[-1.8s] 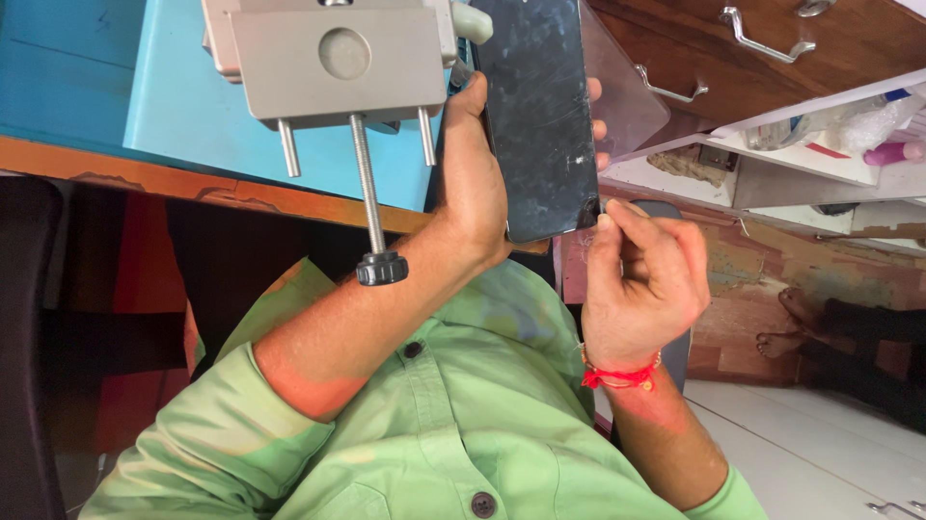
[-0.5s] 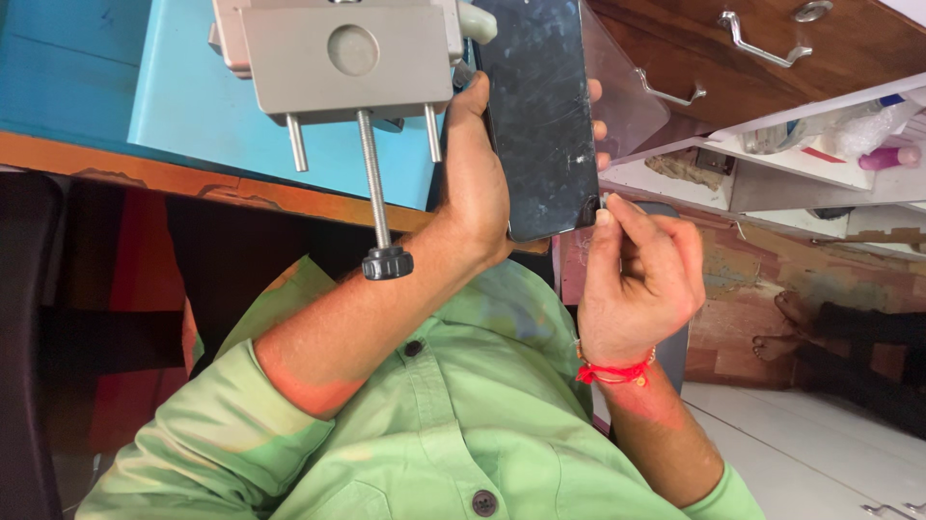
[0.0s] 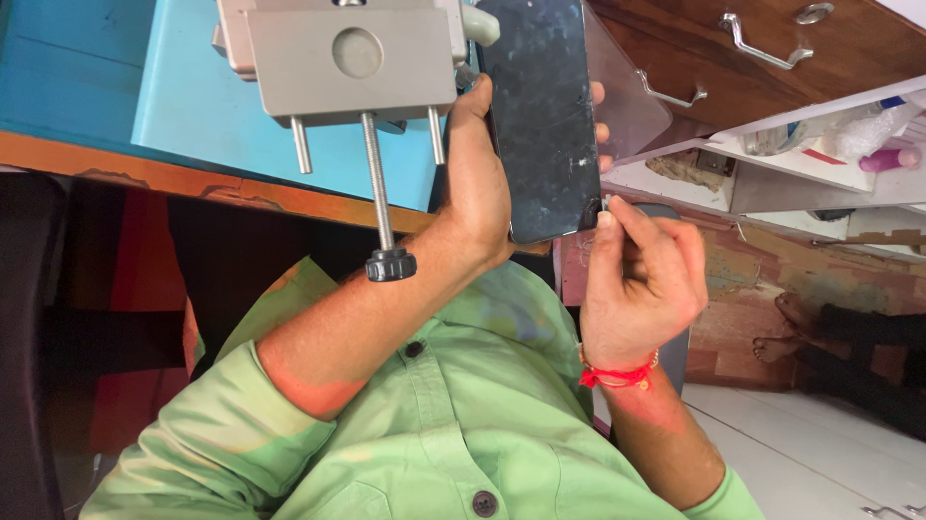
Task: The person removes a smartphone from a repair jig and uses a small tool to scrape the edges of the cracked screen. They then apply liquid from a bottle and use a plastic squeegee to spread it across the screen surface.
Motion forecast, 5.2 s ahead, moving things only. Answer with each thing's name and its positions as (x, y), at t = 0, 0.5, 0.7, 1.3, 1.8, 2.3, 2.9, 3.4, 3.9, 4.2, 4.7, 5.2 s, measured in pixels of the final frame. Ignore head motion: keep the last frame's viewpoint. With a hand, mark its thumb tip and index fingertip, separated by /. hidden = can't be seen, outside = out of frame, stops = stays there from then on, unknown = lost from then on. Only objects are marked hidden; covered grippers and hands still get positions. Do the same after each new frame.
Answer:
clear plastic sheet: (619, 91) (616, 89) (615, 91) (611, 106) (607, 109) (610, 110) (611, 110) (611, 104) (611, 103) (606, 91) (608, 92) (614, 90)
small metal blade: (603, 205) (605, 211) (605, 213) (598, 224) (597, 221) (601, 226) (601, 223) (599, 225) (600, 227) (593, 211) (597, 203) (601, 207)
clear plastic bottle: hidden hidden hidden hidden (796, 82) (824, 79) (771, 115) hidden hidden hidden hidden hidden
left hand: (479, 77)/(589, 87) (479, 78)/(579, 78) (479, 79)/(577, 77) (486, 72)/(583, 82) (481, 75)/(573, 79) (489, 76)/(587, 90) (490, 74)/(586, 86) (488, 74)/(584, 79) (488, 73)/(590, 81) (476, 68)/(584, 79) (479, 72)/(577, 72) (477, 73)/(577, 68)
right hand: (608, 217)/(621, 200) (606, 228)/(626, 204) (610, 230)/(630, 209) outside (790, 94)/(773, 58) (753, 103)/(721, 104) (728, 140)/(742, 76) unknown

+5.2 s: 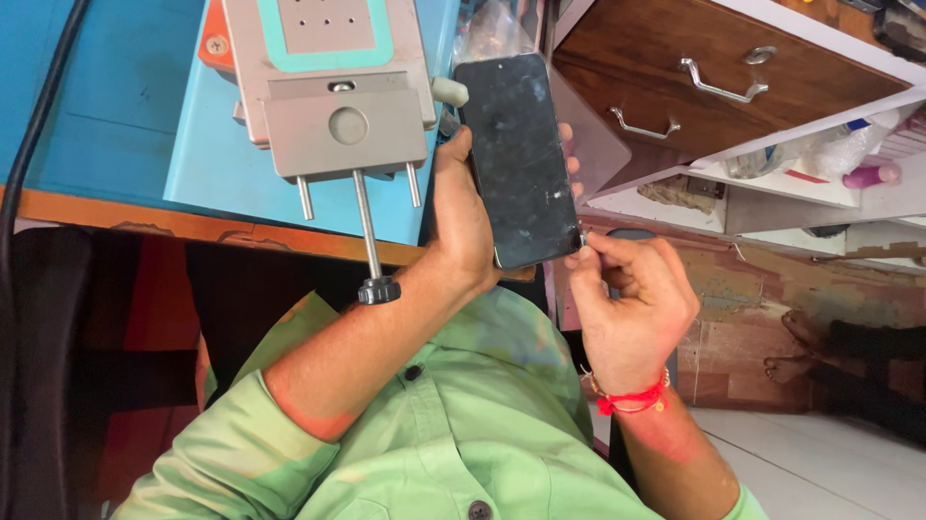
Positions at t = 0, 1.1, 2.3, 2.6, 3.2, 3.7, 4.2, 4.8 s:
black smartphone: (518, 162) (519, 160) (529, 168) (532, 166) (537, 174) (542, 176) (546, 177) (550, 180)
clear plastic sheet: (586, 136) (587, 138) (604, 146) (595, 147) (598, 158) (604, 161) stops
left hand: (465, 127)/(553, 118) (463, 126)/(557, 122) (482, 124)/(573, 121) (488, 123)/(575, 131) (487, 127)/(576, 132) (496, 128)/(587, 153) (502, 131)/(590, 156) (504, 133)/(590, 156)

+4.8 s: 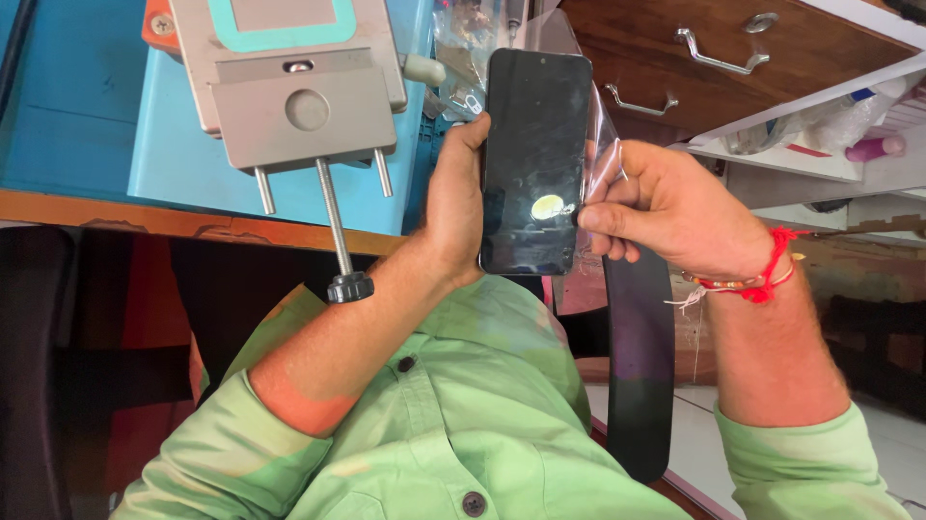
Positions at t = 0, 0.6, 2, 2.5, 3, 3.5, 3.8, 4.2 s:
black smartphone: (534, 163) (539, 168) stops
left hand: (484, 115)/(575, 136) (493, 119)/(577, 142) (504, 123)/(586, 155) (504, 125)/(589, 159) (505, 123)/(590, 158) (502, 122)/(588, 154) (497, 120)/(583, 144) (499, 122)/(585, 147)
right hand: (590, 213)/(594, 204) (588, 229)/(590, 219) (594, 241)/(602, 225) (593, 245)/(601, 227) (595, 246)/(602, 231) (600, 237)/(606, 226) (587, 246)/(588, 267) (583, 250)/(585, 268)

